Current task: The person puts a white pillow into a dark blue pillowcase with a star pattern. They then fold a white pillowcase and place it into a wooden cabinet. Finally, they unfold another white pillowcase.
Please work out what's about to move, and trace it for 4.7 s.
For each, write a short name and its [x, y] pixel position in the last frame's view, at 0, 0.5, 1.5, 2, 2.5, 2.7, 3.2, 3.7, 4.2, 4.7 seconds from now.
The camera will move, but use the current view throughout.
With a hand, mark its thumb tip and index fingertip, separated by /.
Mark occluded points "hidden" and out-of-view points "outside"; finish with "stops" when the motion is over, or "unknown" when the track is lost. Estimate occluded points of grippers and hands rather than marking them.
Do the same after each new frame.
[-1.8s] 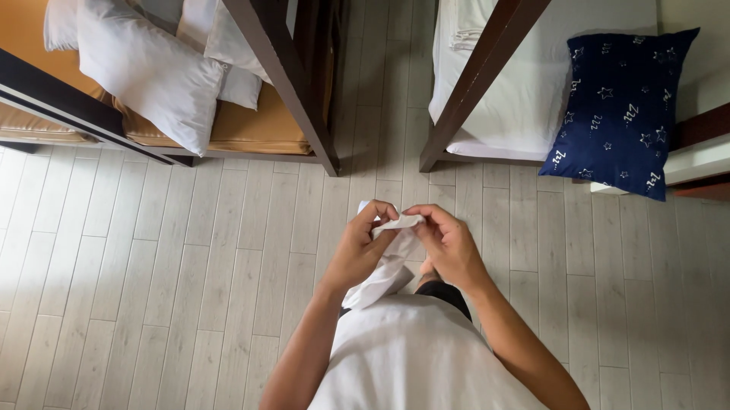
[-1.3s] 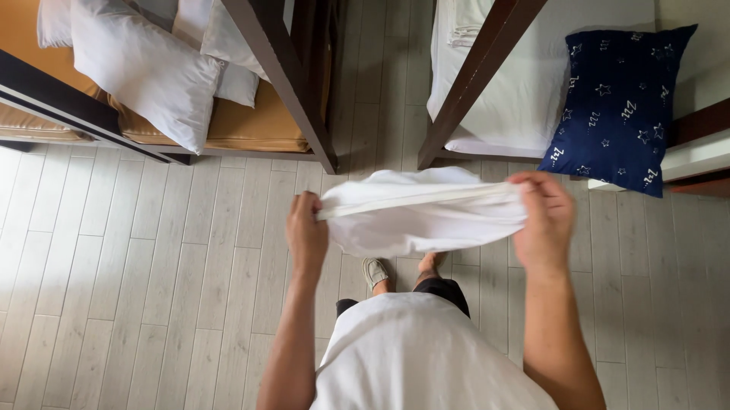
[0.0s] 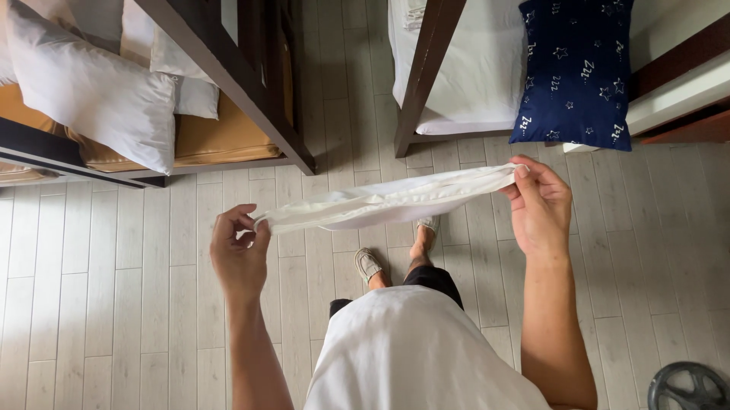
loose white pillowcase: [388, 203] [380, 205] [405, 204] [383, 198] [384, 202] [388, 202] [392, 202] [372, 220] [371, 204] [417, 202]
left hand: [263, 225]/[253, 210] [239, 230]/[237, 215] [417, 218]/[417, 217] [408, 218]/[412, 222] [403, 214]/[409, 219] [400, 216]/[406, 220] [402, 218]/[407, 221] [374, 217]/[380, 224] [398, 221]/[400, 229] [384, 221]/[387, 226]
right hand: [519, 169]/[516, 160] [515, 181]/[503, 172] [426, 215]/[424, 201] [427, 220]/[419, 217] [421, 214]/[413, 213] [420, 211]/[416, 214] [422, 211]/[422, 215] [437, 207]/[439, 194] [408, 213]/[416, 241] [510, 170]/[506, 198]

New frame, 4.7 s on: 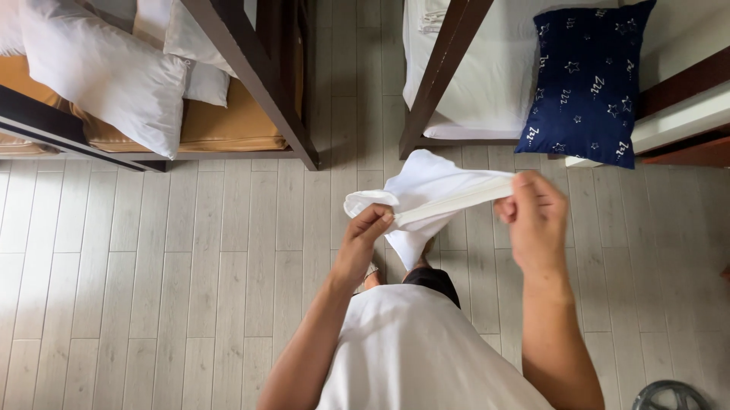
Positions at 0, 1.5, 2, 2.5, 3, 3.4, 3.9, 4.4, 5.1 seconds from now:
loose white pillowcase: [424, 199] [466, 209] [388, 222] [382, 249] [385, 225] [373, 211] [390, 249] [406, 237] [406, 226]
left hand: [389, 217]/[393, 222] [328, 199]/[334, 205] [392, 220]/[395, 222] [398, 242]/[394, 229] [397, 243]/[399, 240] [396, 237]/[400, 233] [392, 233]/[398, 228] [403, 242]/[406, 235] [401, 244]/[379, 231]
right hand: [520, 172]/[515, 200] [645, 182]/[631, 205] [420, 236]/[428, 206] [404, 241]/[405, 234] [416, 242]/[411, 244] [413, 240]/[409, 243] [403, 239]/[402, 233] [416, 229]/[408, 226] [438, 203]/[430, 197]

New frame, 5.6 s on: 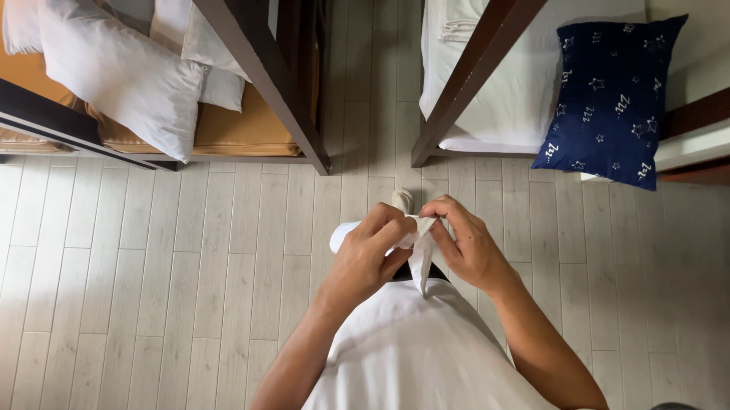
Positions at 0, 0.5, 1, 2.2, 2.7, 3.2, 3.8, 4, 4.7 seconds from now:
loose white pillowcase: [417, 241] [447, 163] [457, 102] hidden [455, 169] [459, 204] hidden hidden hidden
folded white linen: [459, 25] [459, 25] [459, 25] outside [461, 14] [433, 98] [460, 211] [495, 239] [680, 383]
left hand: [410, 240]/[419, 232] [447, 154]/[441, 154] [427, 86]/[416, 80] outside/[485, 9] [467, 27]/[454, 33] [435, 119]/[418, 115] [426, 228]/[425, 194] [469, 246]/[469, 211] [684, 384]/[669, 345]
right hand: [431, 221]/[421, 212] [456, 145]/[444, 144] [470, 85]/[467, 89] unknown

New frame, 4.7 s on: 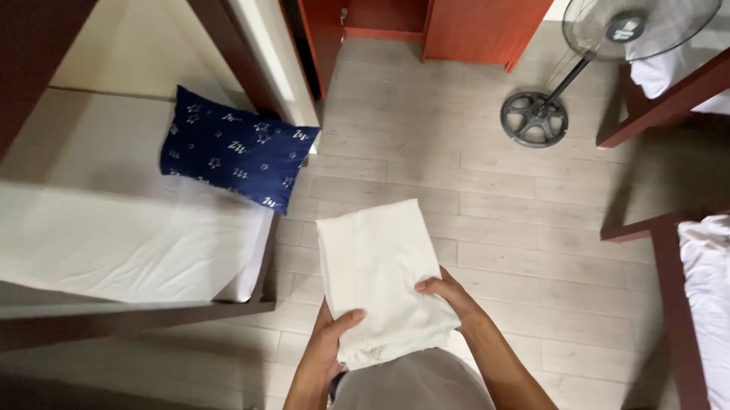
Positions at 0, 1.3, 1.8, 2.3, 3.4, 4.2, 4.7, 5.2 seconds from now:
loose white pillowcase: hidden [398, 116] [398, 20] outside outside [444, 9] [481, 56] [537, 66]
folded white linen: [382, 282] [364, 6] outside outside outside outside hidden hidden
black pedestal fan: [593, 51] [593, 51] [593, 51] [593, 51] [593, 51] [593, 51] [593, 51] [611, 102]
left hand: [358, 322]/[349, 289] [350, 58]/[353, 63] outside outside outside [452, 27]/[473, 10] [519, 60]/[547, 42] [589, 89]/[633, 54]
right hand: [423, 293]/[420, 265] [408, 80]/[409, 101] outside outside outside [455, 17]/[462, 22] [501, 59]/[508, 66] [550, 72]/[556, 78]

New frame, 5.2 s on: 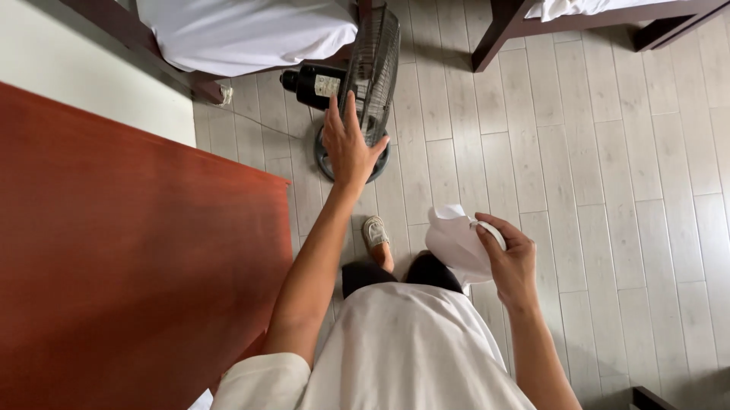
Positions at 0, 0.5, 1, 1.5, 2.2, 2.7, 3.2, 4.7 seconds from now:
loose white pillowcase: [459, 245] [467, 184] [502, 154] [572, 137] [526, 162] [532, 157] [511, 142] [408, 348]
black pedestal fan: [359, 97] [369, 90] [363, 86] [330, 98] [301, 80] [309, 70] [332, 84] [370, 311]
left hand: [388, 139]/[350, 94] [391, 137]/[356, 93] [378, 132]/[346, 85] [311, 135]/[286, 85] [273, 108]/[248, 60] [343, 57]/[308, 0] [364, 74]/[343, 61] [398, 365]/[385, 364]
right hand: [474, 229]/[475, 216] [490, 165]/[489, 153] [506, 117]/[502, 107] [509, 118]/[502, 107] [519, 115]/[513, 105] [509, 108]/[500, 98] [466, 121]/[457, 113] [372, 323]/[368, 323]

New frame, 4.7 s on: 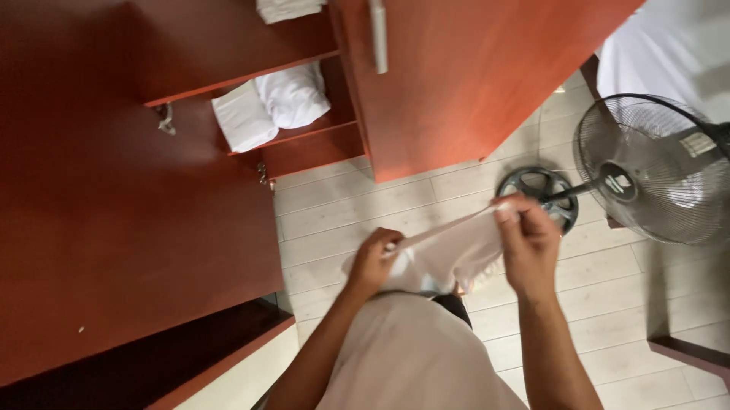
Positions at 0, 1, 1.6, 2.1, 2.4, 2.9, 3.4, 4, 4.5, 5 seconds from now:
loose white pillowcase: [443, 253] [411, 233] [363, 235] [365, 258] [390, 246] [394, 250] [379, 254] [381, 263] [382, 279] [383, 271]
left hand: [400, 251]/[401, 239] [269, 232]/[260, 221] [286, 216]/[289, 209] [335, 240]/[349, 234] [374, 257]/[376, 247] [392, 245]/[392, 237] [335, 228]/[341, 228] [340, 232]/[331, 225] [389, 264]/[381, 261] [374, 253]/[367, 244]
right hand: [500, 208]/[497, 206] [614, 143]/[599, 143] [477, 200]/[478, 175] [401, 232]/[400, 226] [409, 236]/[409, 231] [423, 246]/[423, 241] [422, 234]/[417, 226] [421, 253]/[419, 249] [396, 244]/[401, 254] [400, 250]/[396, 257]

